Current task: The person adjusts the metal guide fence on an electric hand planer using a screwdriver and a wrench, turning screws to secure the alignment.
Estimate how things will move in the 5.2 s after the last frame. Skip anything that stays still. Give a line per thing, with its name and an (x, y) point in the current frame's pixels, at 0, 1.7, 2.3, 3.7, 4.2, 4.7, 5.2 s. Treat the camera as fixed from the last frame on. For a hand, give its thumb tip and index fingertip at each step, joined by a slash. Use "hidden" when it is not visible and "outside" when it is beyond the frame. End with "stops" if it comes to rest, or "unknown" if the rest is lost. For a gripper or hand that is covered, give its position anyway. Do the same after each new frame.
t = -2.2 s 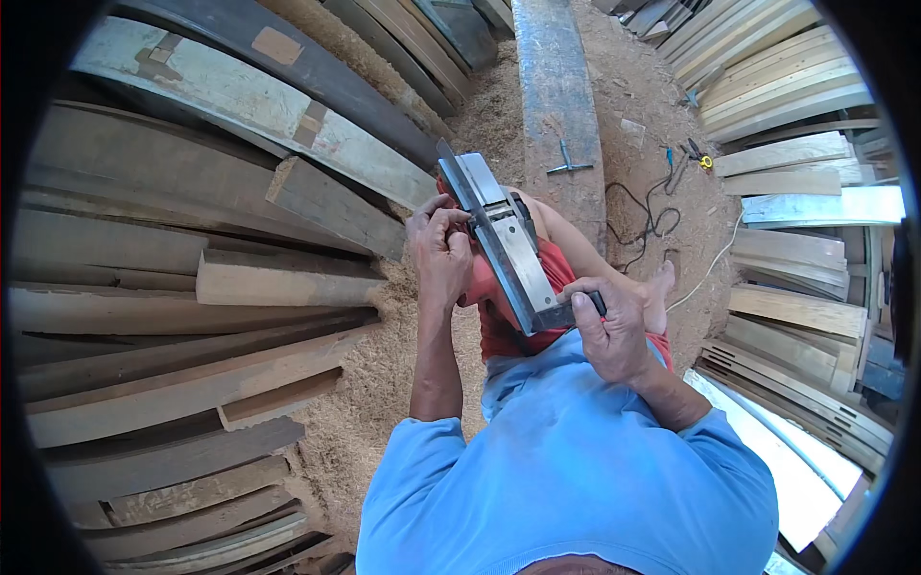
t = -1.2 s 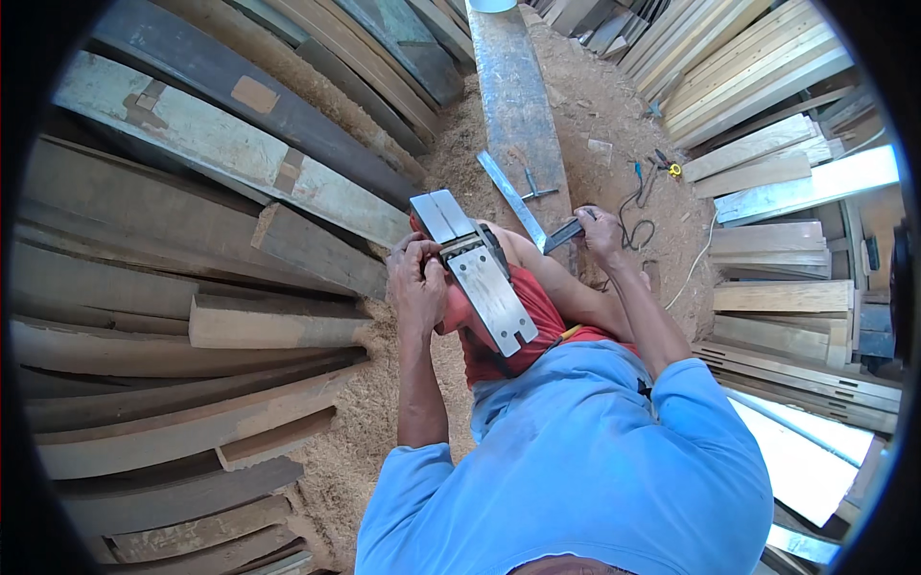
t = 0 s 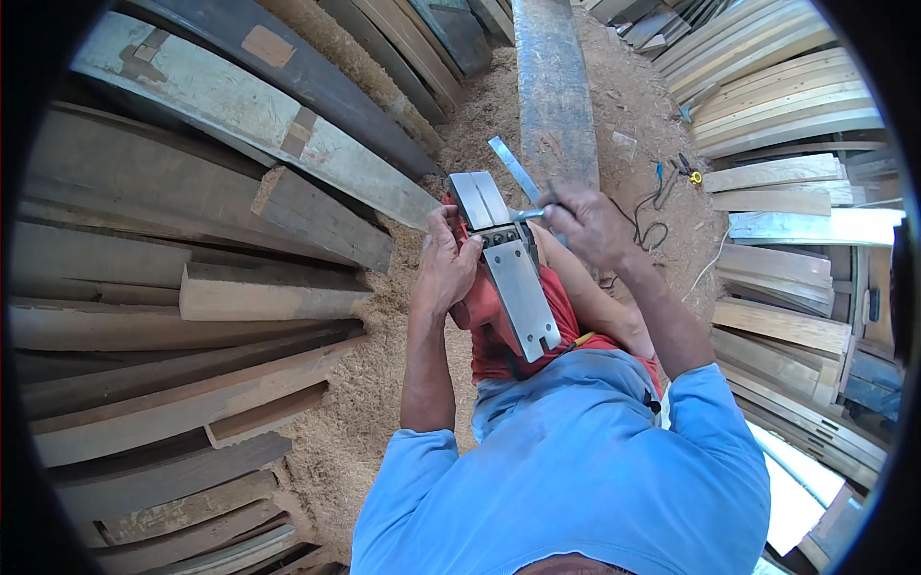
red electric hand planer: (499, 262) (500, 264) (497, 265) (478, 263) stops
metal try square with black handle: (530, 188) (530, 188) (530, 188) (547, 168) (554, 242) (556, 225) (556, 231)
T-handle socket wrench: (537, 214) (521, 235) (504, 242) (562, 175) stops
left hand: (473, 238)/(450, 211) (472, 238)/(450, 210) (465, 240)/(447, 213) (453, 236)/(443, 232) (448, 235)/(439, 229) (443, 232)/(430, 223) (414, 231)/(414, 219)
right hand: (547, 211)/(548, 210) (534, 240)/(530, 231) (519, 233)/(510, 235) (604, 205)/(604, 214) (570, 285)/(571, 276) (537, 256)/(560, 246) (550, 260)/(568, 246)

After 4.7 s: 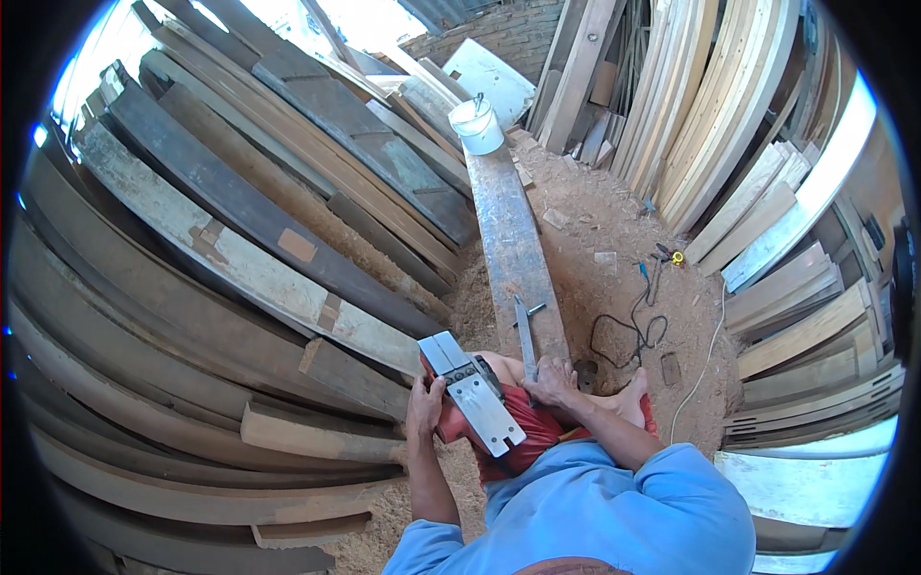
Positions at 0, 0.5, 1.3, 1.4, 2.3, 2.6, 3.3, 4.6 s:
red electric hand planer: (466, 392) (469, 394) (485, 384) (484, 384) (479, 386) stops
metal try square with black handle: (528, 352) (531, 357) (549, 302) (545, 308) (524, 310) (524, 311) (522, 312) (530, 315)
left hand: (438, 376)/(431, 372) (415, 377)/(418, 370) (484, 366)/(483, 361) (489, 365)/(489, 360) (497, 360)/(502, 354) (497, 362)/(502, 357) (495, 367)/(487, 364) (487, 365)/(484, 359)
right hand: (521, 381)/(542, 368) (533, 382)/(549, 367) (540, 349)/(544, 337) (531, 352)/(539, 338) (507, 354)/(522, 348) (507, 356)/(520, 355) (507, 361)/(513, 358) (517, 356)/(530, 344)

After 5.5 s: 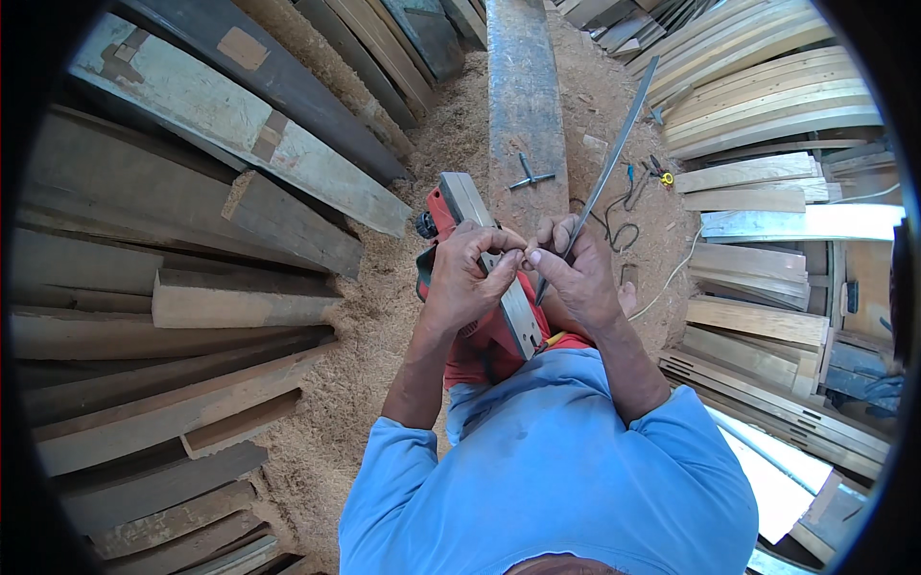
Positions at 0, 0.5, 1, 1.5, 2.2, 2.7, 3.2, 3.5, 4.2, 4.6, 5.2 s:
red electric hand planer: (481, 269) (482, 268) (483, 267) (486, 264) (471, 272) (483, 274) (479, 273) (477, 274) (477, 274) (475, 271) (469, 289)
metal try square with black handle: (591, 200) (583, 202) (596, 204) (601, 209) (582, 235) (587, 232) (578, 220) (580, 221) (591, 225) (585, 216) (574, 216)
left hand: (516, 255)/(517, 247) (508, 258)/(500, 252) (479, 258)/(475, 258) (476, 234)/(474, 247) (451, 244)/(438, 224) (519, 272)/(522, 256) (521, 278)/(521, 271) (511, 268)/(515, 265) (517, 269)/(519, 264) (516, 269)/(512, 263) (507, 263)/(497, 258)
right hand: (532, 253)/(561, 257) (525, 256)/(546, 259) (536, 257)/(562, 253) (559, 253)/(579, 239) (578, 251)/(570, 242) (555, 267)/(563, 250) (534, 278)/(549, 269) (535, 273)/(549, 262) (537, 269)/(565, 271) (534, 269)/(553, 273) (523, 257)/(546, 260)

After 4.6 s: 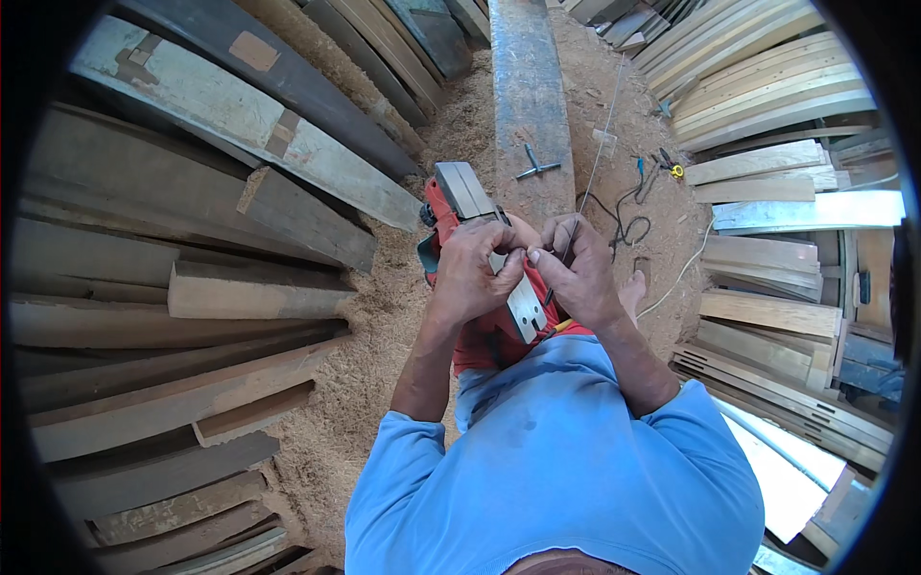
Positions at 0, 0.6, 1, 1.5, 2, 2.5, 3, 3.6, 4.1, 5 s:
red electric hand planer: (479, 254) (473, 272) (474, 273) (482, 259) (464, 256) (470, 250) stops
metal try square with black handle: (584, 198) (573, 198) (577, 190) (581, 230) (549, 282) (481, 322) (472, 332) (470, 329) (485, 336) (480, 336)
left hand: (519, 252)/(515, 246) (510, 246)/(500, 242) (500, 238)/(493, 234) (449, 225)/(456, 232) (400, 203)/(395, 203) (441, 220)/(427, 227) (435, 215)/(439, 225) (445, 213)/(453, 228) (451, 216)/(458, 224) (448, 215)/(457, 222)
right hand: (536, 251)/(555, 255) (525, 240)/(547, 241) (528, 234)/(546, 234) (568, 251)/(563, 260) (549, 268)/(541, 294) (479, 327)/(485, 355) (475, 339)/(481, 371) (471, 325)/(474, 357) (485, 328)/(488, 360) (481, 325)/(482, 354)

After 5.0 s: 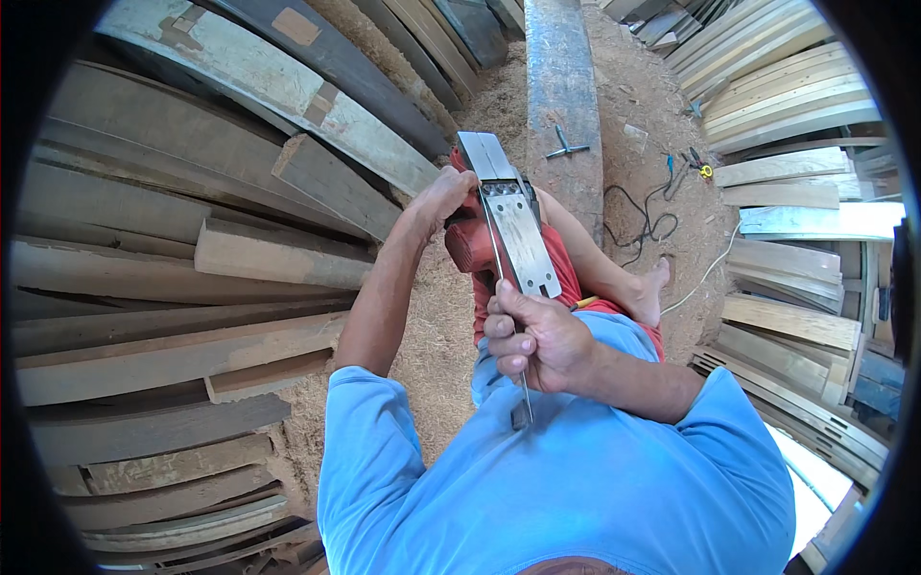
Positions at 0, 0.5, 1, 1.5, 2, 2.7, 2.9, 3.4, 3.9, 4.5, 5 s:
metal try square with black handle: (504, 287) (517, 287) (639, 246) (654, 209) (627, 154) (504, 222) stops
left hand: (479, 181)/(487, 189) (472, 186)/(479, 191) (480, 200)/(472, 188) (462, 202)/(466, 181) (460, 205)/(474, 189) (461, 204)/(473, 189) (459, 205)/(471, 189) (462, 208)/(479, 195) (459, 206)/(473, 190) stops
right hand: (505, 277)/(504, 304) (527, 269)/(528, 299) (639, 247)/(625, 252) (617, 272)/(619, 254) (671, 239)/(675, 231) (592, 257)/(591, 255) (586, 267)/(585, 265) (585, 268)/(584, 266) (584, 269)/(583, 268) (586, 274)/(585, 272) (587, 276)/(587, 275)

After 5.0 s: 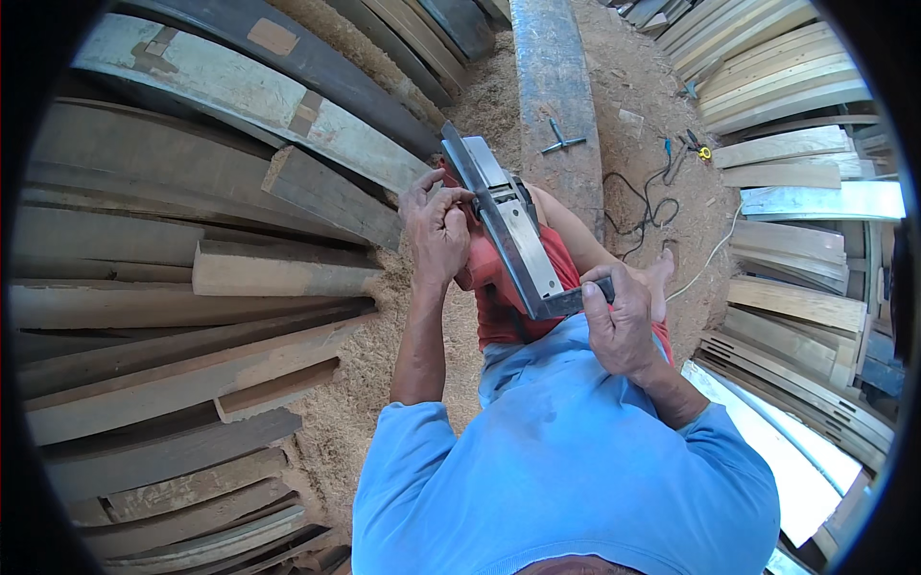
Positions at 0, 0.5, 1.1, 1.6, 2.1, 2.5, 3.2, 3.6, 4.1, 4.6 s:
metal try square with black handle: (498, 237) (498, 238) (497, 238) (498, 239) (497, 239) (498, 238) (496, 238) (497, 238) (536, 160) (538, 165)
left hand: (450, 215)/(466, 196) (448, 216)/(467, 197) (449, 215)/(466, 197) (449, 215)/(465, 196) (448, 216)/(467, 199) (449, 217)/(468, 203) (452, 217)/(470, 202) (448, 213)/(465, 199) (467, 207)/(439, 175) (477, 205)/(447, 174)
right hand: (590, 284)/(589, 282) (587, 284)/(586, 285) (587, 286)/(586, 284) (588, 290)/(588, 287) (588, 288)/(589, 287) (587, 288)/(588, 286) (586, 288)/(586, 286) (590, 283)/(589, 281) (594, 179)/(595, 181) (576, 161)/(579, 146)

